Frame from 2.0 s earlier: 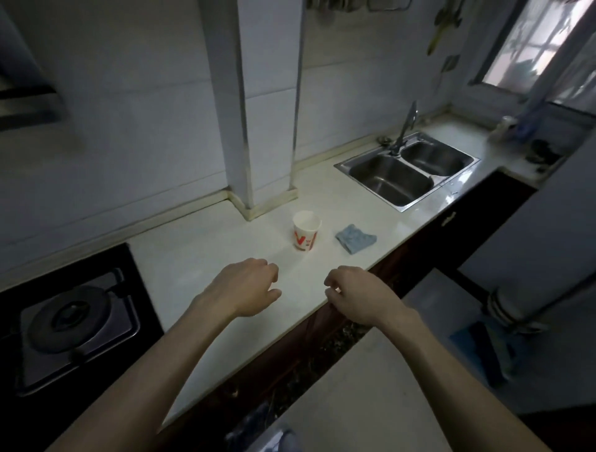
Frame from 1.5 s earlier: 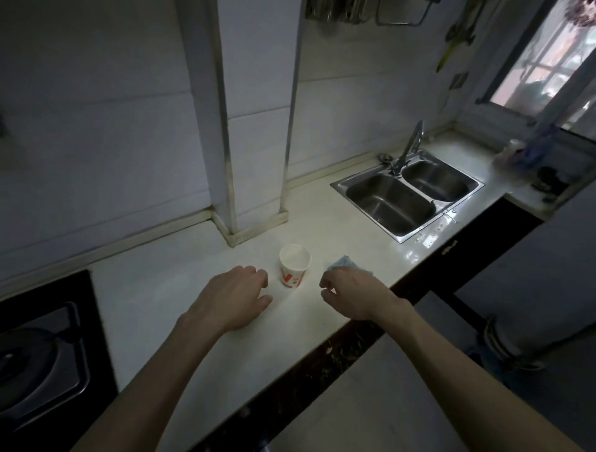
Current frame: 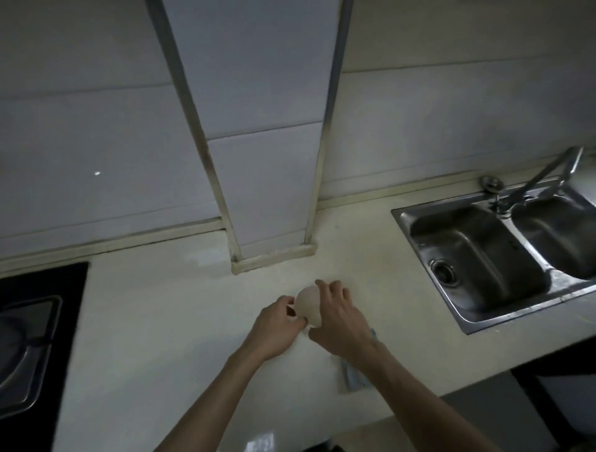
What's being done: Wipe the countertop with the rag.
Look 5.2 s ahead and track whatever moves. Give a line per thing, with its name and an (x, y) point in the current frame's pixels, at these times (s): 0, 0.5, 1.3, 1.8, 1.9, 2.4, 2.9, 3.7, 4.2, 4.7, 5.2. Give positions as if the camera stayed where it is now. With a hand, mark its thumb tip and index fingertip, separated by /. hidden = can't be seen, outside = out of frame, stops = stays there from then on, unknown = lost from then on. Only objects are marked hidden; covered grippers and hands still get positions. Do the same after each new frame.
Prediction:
red and white paper cup: (307, 305) (349, 218) (348, 209) stops
blue-gray rag: (356, 373) (356, 373) (356, 373) (364, 359) (364, 359) (366, 358) (391, 363) (450, 340) (415, 278) (383, 214) (380, 204)
left hand: (306, 317)/(298, 301) (355, 222)/(348, 222) (348, 218)/(348, 221) (378, 416)/(364, 400) (377, 428)/(357, 406) outside/(363, 405) outside/(364, 411) (444, 379)/(427, 357) (403, 314)/(388, 295) (399, 313)/(389, 306) (398, 316)/(388, 307)
right hand: (310, 329)/(318, 280) (358, 234)/(360, 195) (364, 214)/(366, 181) (377, 401)/(366, 363) (379, 437)/(367, 392) (354, 400)/(349, 367) (408, 421)/(393, 392) (454, 379)/(441, 347) (408, 306)/(404, 277) (374, 234)/(374, 213) (365, 225)/(365, 201)

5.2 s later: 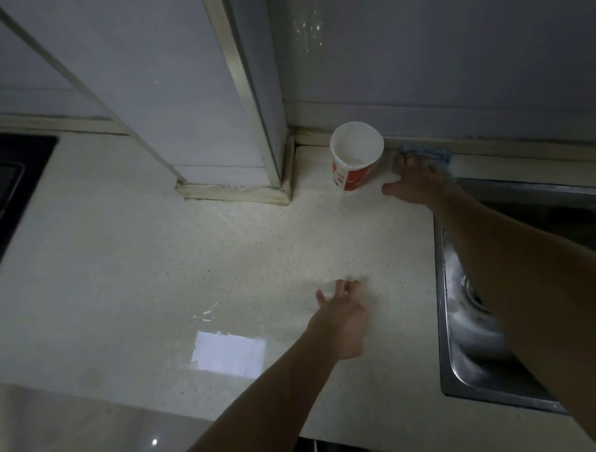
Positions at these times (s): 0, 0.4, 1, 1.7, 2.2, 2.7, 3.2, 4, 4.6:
blue-gray rag: (424, 162) (395, 169) (395, 239) (308, 450) (295, 415) (315, 277) (313, 198) (320, 162) (317, 178)
left hand: (349, 329)/(347, 309) (344, 337)/(353, 296) (334, 366)/(341, 330) outside/(268, 442) outside/(259, 448) (263, 360)/(271, 332) (267, 296)/(277, 271) (269, 305)/(281, 275) (265, 311)/(278, 278)
right hand: (382, 186)/(400, 151) (354, 203)/(360, 164) (367, 272)/(372, 228) outside/(287, 416) (271, 440)/(276, 387) (289, 307)/(299, 260) (289, 224)/(299, 187) (295, 192)/(297, 151) (299, 203)/(298, 168)

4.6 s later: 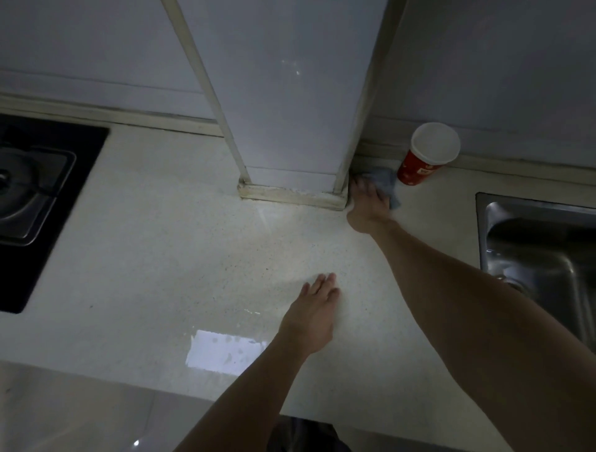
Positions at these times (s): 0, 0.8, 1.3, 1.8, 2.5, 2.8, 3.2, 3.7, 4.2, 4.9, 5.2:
blue-gray rag: (376, 186) (332, 365) (285, 405) (299, 349) (324, 220) (285, 218) (249, 216) (299, 243) (260, 329) (182, 377) (171, 359)
left hand: (327, 309)/(337, 279) (234, 439)/(247, 398) outside/(236, 414) (243, 403)/(256, 356) (256, 325)/(262, 297) (256, 328)/(263, 301) (251, 332)/(260, 301) (205, 393)/(218, 359) (182, 419)/(196, 385) (146, 424)/(149, 376) (133, 409)/(140, 364)
right hand: (353, 209)/(353, 176) (310, 405)/(313, 351) (266, 447)/(275, 389) (278, 388)/(290, 337) (302, 247)/(317, 209) (261, 246)/(278, 205) (251, 248)/(240, 212) (279, 271)/(292, 233) (259, 371)/(252, 322) (158, 419)/(173, 366) (158, 401)/(160, 348)

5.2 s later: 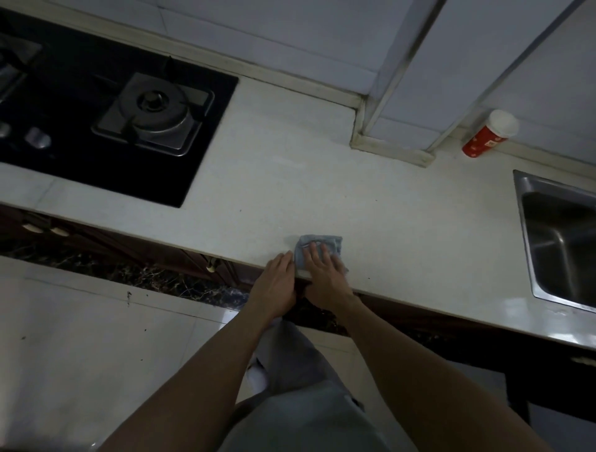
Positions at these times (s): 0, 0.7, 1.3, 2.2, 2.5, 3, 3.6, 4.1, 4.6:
blue-gray rag: (319, 252) (327, 152) (338, 108) (312, 123) (324, 165) (285, 240) (243, 232) (269, 161) (278, 100)
left hand: (295, 283)/(293, 254) (297, 193)/(304, 173) (293, 180)/(300, 170) (246, 204)/(258, 189) (241, 225)/(254, 209) (221, 246)/(234, 234) (208, 225)/(219, 216) (234, 187)/(241, 165) (237, 185)/(242, 166)
right hand: (307, 283)/(308, 244) (313, 173)/(320, 146) (324, 123)/(337, 104) (298, 138)/(307, 122) (307, 179)/(322, 162) (258, 265)/(283, 237) (215, 258)/(235, 228) (250, 182)/(262, 155) (265, 116)/(271, 95)

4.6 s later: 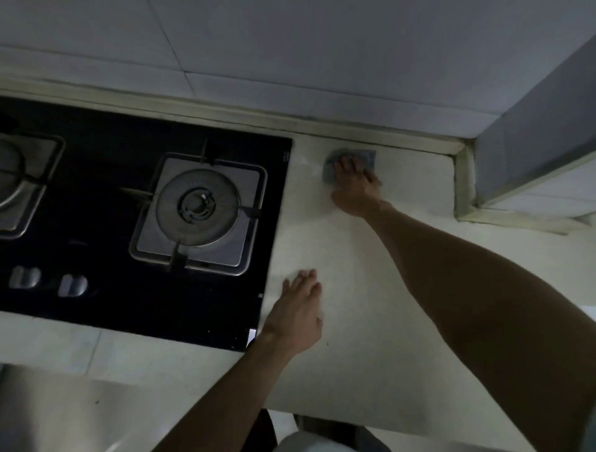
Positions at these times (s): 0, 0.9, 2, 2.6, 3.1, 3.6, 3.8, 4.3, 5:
blue-gray rag: (349, 166) (312, 165) (274, 380) (382, 411) (340, 331) (334, 189) (333, 158) (317, 188) (403, 231)
left hand: (318, 310)/(317, 274) (312, 317)/(318, 276) (244, 428)/(244, 390) (294, 441)/(302, 401) (299, 405)/(307, 367) (329, 316)/(325, 284) (329, 311)/(327, 281) (326, 314)/(330, 284) (323, 319)/(328, 293)
right hand: (334, 190)/(337, 157) (295, 198)/(296, 160) (255, 437)/(257, 380) (347, 443)/(370, 390) (309, 364)/(322, 317) (327, 222)/(320, 183) (328, 188)/(321, 151) (323, 225)/(304, 191) (376, 252)/(391, 224)

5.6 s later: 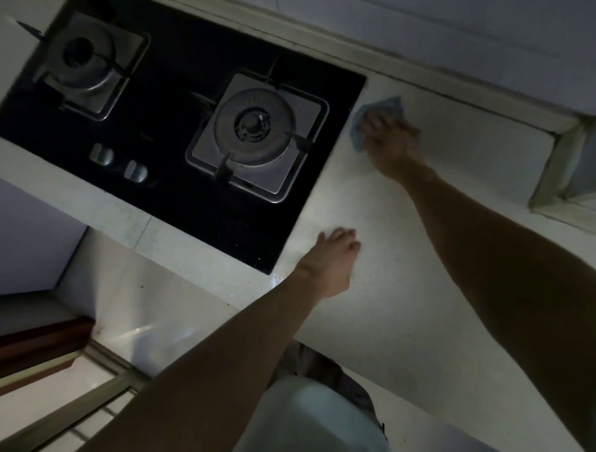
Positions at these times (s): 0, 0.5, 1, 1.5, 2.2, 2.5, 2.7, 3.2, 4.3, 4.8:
blue-gray rag: (376, 120) (506, 185) (346, 257) (509, 423) (416, 331) (465, 290) (571, 289) outside (518, 356) outside
left hand: (343, 265)/(358, 237) (350, 280)/(361, 249) (330, 358)/(341, 327) (355, 400)/(361, 381) (377, 393)/(378, 371) (426, 390)/(432, 365) (487, 400)/(492, 370) outside/(561, 422) (464, 431)/(462, 410) (434, 422)/(434, 404)
right hand: (370, 135)/(366, 131) (484, 188)/(495, 177) (340, 298)/(330, 259) (480, 443)/(500, 406) (379, 354)/(398, 316) (455, 324)/(452, 281) (555, 322)/(556, 276) outside (538, 408)/(497, 362) outside/(568, 425)

